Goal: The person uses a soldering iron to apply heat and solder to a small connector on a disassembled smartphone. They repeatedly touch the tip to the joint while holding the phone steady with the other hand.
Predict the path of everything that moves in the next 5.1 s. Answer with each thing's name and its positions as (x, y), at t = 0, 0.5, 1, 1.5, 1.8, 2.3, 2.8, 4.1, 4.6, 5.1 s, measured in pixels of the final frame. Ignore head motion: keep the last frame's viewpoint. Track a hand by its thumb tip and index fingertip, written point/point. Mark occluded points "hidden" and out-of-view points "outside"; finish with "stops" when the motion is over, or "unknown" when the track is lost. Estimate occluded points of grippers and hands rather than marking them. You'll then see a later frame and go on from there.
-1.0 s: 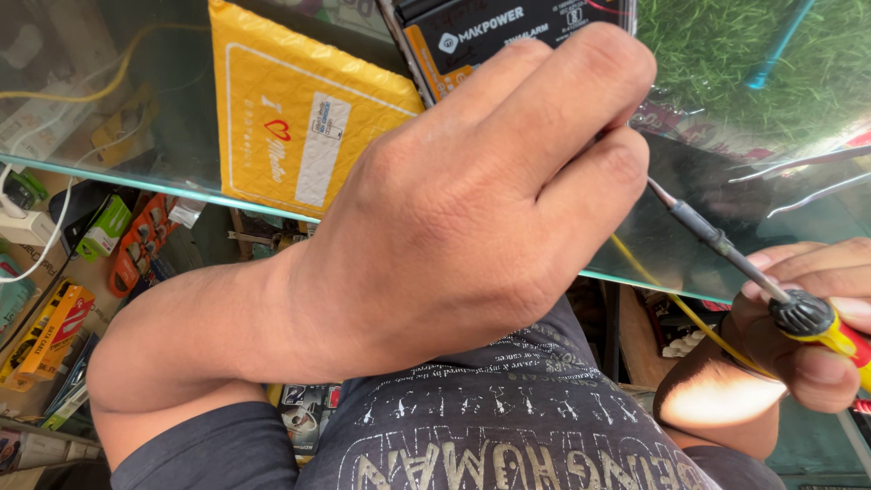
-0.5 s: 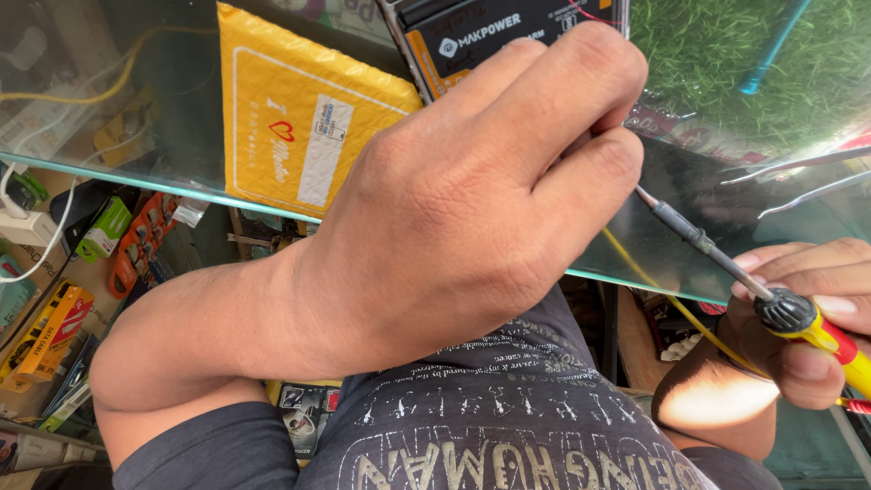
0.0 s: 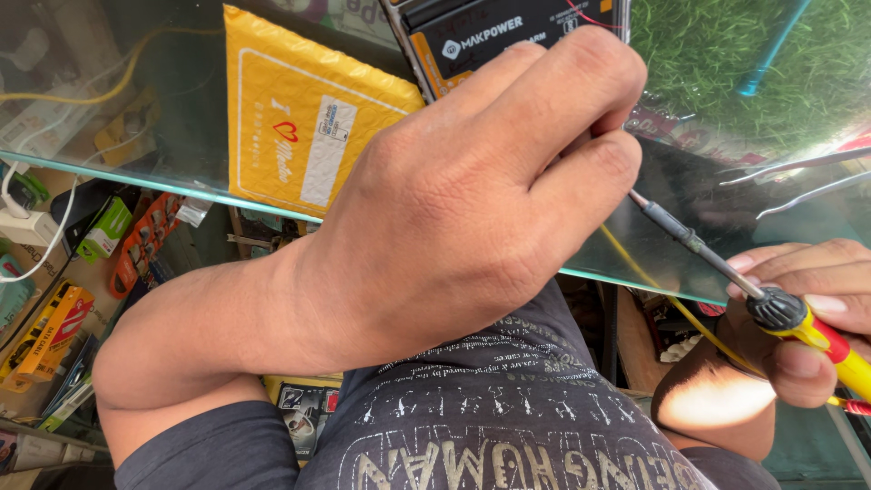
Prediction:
soldering iron with yellow and red handle: (776, 309) (767, 308) (763, 305) (768, 306) (765, 304) (765, 303) (763, 302) (763, 302) (762, 298) (773, 302)
left hand: (559, 181)/(559, 181) (553, 181)/(561, 178) (552, 181)/(562, 174) (553, 179)/(563, 172) (549, 184)/(562, 174) (555, 183)/(567, 169) (554, 189)/(568, 171) (553, 191)/(567, 173) (551, 174)/(566, 168) (548, 168)/(554, 172)
right hand: (815, 375)/(836, 294) (793, 364)/(817, 295) (793, 360)/(814, 295) (796, 364)/(819, 292) (798, 359)/(820, 291) (800, 356)/(816, 288) (800, 363)/(815, 291) (821, 361)/(813, 293) (805, 360)/(811, 291) (808, 363)/(828, 290)

